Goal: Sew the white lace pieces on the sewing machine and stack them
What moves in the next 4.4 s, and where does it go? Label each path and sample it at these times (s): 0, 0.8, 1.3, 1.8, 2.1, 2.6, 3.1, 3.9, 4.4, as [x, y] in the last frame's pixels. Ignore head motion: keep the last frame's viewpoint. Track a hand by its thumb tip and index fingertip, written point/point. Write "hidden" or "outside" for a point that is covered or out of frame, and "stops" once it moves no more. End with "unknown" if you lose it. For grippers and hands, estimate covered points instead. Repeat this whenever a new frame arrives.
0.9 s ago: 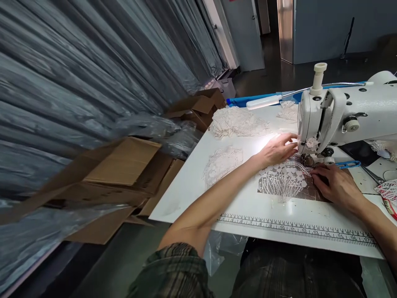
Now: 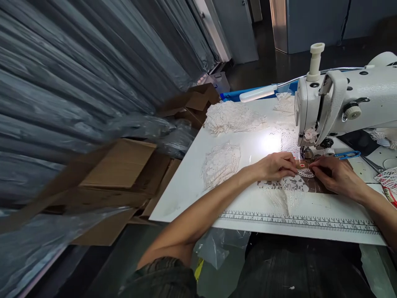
white lace piece: [293, 174] [291, 174] [288, 170] [290, 162] stops
left hand: [295, 174]/[296, 175] [292, 166]/[292, 169] [295, 167]/[290, 157] [287, 166]/[286, 169] [287, 165]/[288, 168] [291, 173]/[292, 173] [293, 174]/[291, 174] [293, 173]/[289, 163] [293, 175]/[292, 160]
right hand: [314, 167]/[308, 169] [300, 177]/[304, 182] [312, 167]/[317, 172] [302, 166]/[296, 160] [306, 179]/[294, 175] [306, 179]/[294, 178] [307, 179]/[295, 179] [307, 177]/[295, 174] [307, 176]/[295, 173]

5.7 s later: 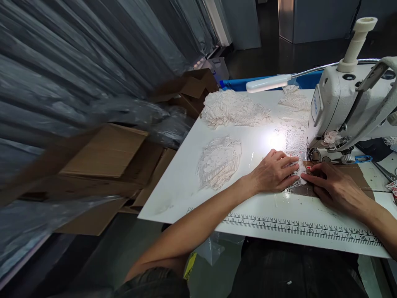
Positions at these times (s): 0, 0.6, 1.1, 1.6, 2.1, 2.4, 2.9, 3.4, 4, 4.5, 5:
white lace piece: [298, 163] [299, 161] [300, 156] [301, 154] [301, 152] [300, 149] [299, 149] [299, 148] [301, 148] [302, 149] [300, 152]
left hand: [298, 177]/[297, 168] [301, 178]/[301, 164] [303, 170]/[304, 161] [302, 169]/[305, 160] [303, 169]/[305, 160] [303, 169]/[304, 161] [303, 167]/[304, 161] [303, 164]/[305, 160] [304, 169]/[304, 163] [304, 152]/[305, 156] [305, 166]/[304, 166]
right hand: [316, 180]/[302, 177] [316, 180]/[303, 176] [318, 178]/[304, 172] [317, 178]/[303, 171] [316, 176]/[304, 170] [317, 177]/[303, 171] [316, 176]/[302, 171] [316, 174]/[303, 167] [324, 165]/[318, 162] [317, 174]/[307, 165] [317, 177]/[305, 173]

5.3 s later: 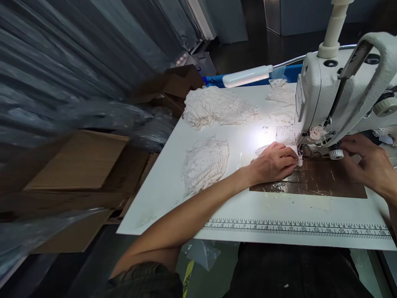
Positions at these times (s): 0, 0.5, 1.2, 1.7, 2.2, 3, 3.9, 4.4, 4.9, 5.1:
white lace piece: [291, 148] [289, 146] [286, 141] [285, 139] [287, 140] [291, 147] [293, 148] [290, 146] stops
blue thread snips: [351, 153] [351, 157] [304, 154] [300, 153] [298, 155] [356, 163] stops
left hand: [298, 163]/[295, 164] [295, 161]/[297, 163] [293, 156]/[292, 140] [291, 154]/[292, 141] [292, 155]/[292, 140] [298, 162]/[292, 159] [296, 165]/[294, 163] stops
right hand: [340, 152]/[329, 150] [350, 161]/[342, 153] [303, 156]/[308, 160] [297, 155]/[305, 159] [295, 158]/[300, 161] [312, 168]/[300, 161] [316, 166]/[304, 161] [308, 173]/[295, 167] [315, 162]/[301, 158] [310, 166]/[300, 159]

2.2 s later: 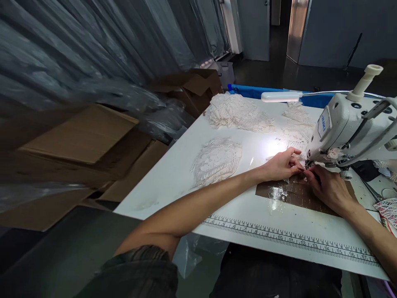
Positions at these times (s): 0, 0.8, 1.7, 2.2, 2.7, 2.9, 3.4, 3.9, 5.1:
white lace piece: [298, 155] [301, 162] [303, 163] [300, 161] [299, 162] [299, 161] [299, 161] [299, 160] [295, 151]
blue thread snips: [308, 170] [358, 186] stops
left hand: [300, 169]/[302, 156] [307, 176]/[301, 173] [305, 178]/[301, 176] [305, 175]/[301, 176] [302, 177]/[301, 177] [302, 177]/[301, 177] [301, 176]/[298, 180] [302, 183]/[300, 180] [300, 183]/[302, 168]
right hand: [306, 172]/[308, 176] [318, 184]/[307, 176] [322, 182]/[311, 177] [314, 188]/[302, 181] [321, 179]/[308, 173] [315, 182]/[305, 174] [315, 184]/[305, 176] [314, 185]/[304, 178] [325, 167]/[323, 178]

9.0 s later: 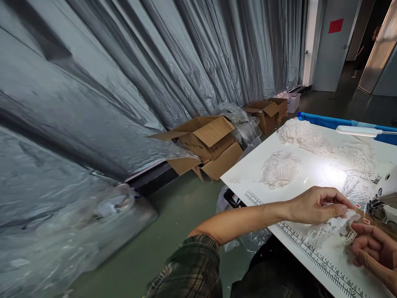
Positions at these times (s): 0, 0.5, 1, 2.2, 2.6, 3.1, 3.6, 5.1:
white lace piece: [340, 222] [342, 216] [345, 211] [354, 199] [355, 202] stops
left hand: [349, 213]/[356, 213] [342, 190]/[347, 189] [365, 184]/[366, 187] [366, 219]/[368, 217] [360, 222]/[355, 223] [360, 218]/[361, 220] [359, 217]/[355, 219] [359, 217]/[358, 217]
right hand: [353, 243]/[349, 226] [357, 228]/[358, 238] [373, 219]/[373, 228] [368, 224]/[361, 222] [386, 225]/[372, 219] [371, 228]/[359, 211] [381, 230]/[366, 211] [385, 232]/[368, 216]

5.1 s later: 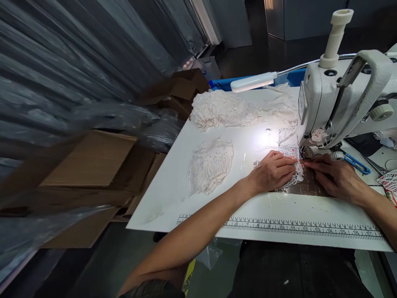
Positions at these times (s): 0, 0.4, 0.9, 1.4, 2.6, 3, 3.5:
white lace piece: [292, 159] [291, 159] [291, 158] [290, 159] [290, 151] [290, 148] [290, 147]
left hand: [295, 170]/[296, 170] [295, 171]/[296, 170] [297, 170]/[298, 165] [297, 173]/[295, 165] [296, 164]/[301, 162] stops
right hand: [315, 170]/[303, 164] [312, 175]/[299, 172] [312, 177]/[299, 172] [311, 177]/[300, 173] [310, 176]/[299, 170] stops

